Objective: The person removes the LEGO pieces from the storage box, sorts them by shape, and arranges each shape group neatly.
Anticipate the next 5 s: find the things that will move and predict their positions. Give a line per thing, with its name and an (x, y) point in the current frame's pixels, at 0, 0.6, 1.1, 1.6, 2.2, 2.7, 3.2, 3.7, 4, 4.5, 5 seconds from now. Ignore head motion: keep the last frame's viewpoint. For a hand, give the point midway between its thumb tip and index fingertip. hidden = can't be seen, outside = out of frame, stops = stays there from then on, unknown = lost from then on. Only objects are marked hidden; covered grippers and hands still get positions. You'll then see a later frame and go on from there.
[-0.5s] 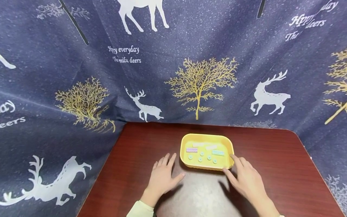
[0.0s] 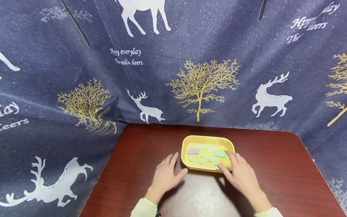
left hand: (181, 161) (182, 157) (186, 151) (187, 149) (188, 147) (187, 146) (183, 146) stops
right hand: (222, 159) (217, 156) (213, 155) (211, 153) (212, 152) (212, 154) (216, 156) (216, 157) (217, 157) (215, 157) (213, 156)

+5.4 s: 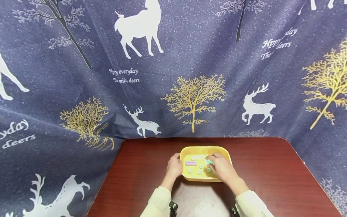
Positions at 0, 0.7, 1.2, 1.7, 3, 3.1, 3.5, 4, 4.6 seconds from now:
mint green rectangular LEGO brick: (210, 162) (205, 168) (202, 173) (197, 183) (192, 198) stops
right hand: (207, 163) (201, 169) (198, 174) (192, 184) (188, 200) (188, 201) (188, 201) (187, 200) (190, 183)

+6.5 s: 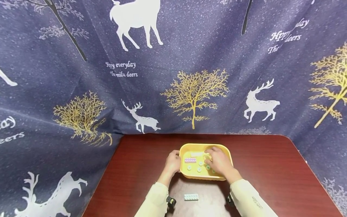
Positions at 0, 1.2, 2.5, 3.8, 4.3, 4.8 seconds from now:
white rectangular LEGO brick: (208, 157) (207, 158) (208, 158) (207, 173) (207, 179) (208, 185)
right hand: (205, 157) (207, 160) (205, 159) (202, 172) (202, 179) (204, 186)

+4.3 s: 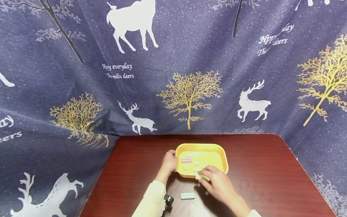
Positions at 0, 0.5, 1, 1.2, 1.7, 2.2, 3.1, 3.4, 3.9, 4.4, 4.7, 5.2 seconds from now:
white rectangular LEGO brick: (202, 177) (204, 183) (204, 188) (205, 190) (205, 193) stops
right hand: (198, 178) (200, 184) (200, 189) (200, 191) (200, 196) (201, 197) (202, 197) (201, 189) (197, 177) (195, 168) (196, 164) (194, 161)

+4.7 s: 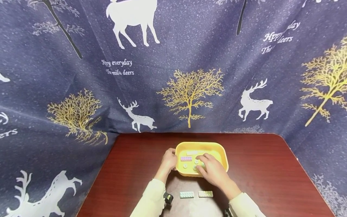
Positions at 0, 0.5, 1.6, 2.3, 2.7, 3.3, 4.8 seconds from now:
right hand: (196, 163) (194, 160) (192, 154) (191, 154) (191, 155) (193, 156) (195, 154)

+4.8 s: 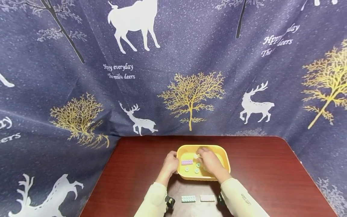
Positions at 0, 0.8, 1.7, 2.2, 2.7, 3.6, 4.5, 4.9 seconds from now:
white rectangular LEGO brick: (197, 157) (202, 158) (205, 163) (211, 170) (217, 175) (222, 189) (226, 197) (226, 199)
right hand: (196, 157) (200, 159) (202, 164) (207, 170) (213, 175) (218, 190) (222, 200) (222, 201)

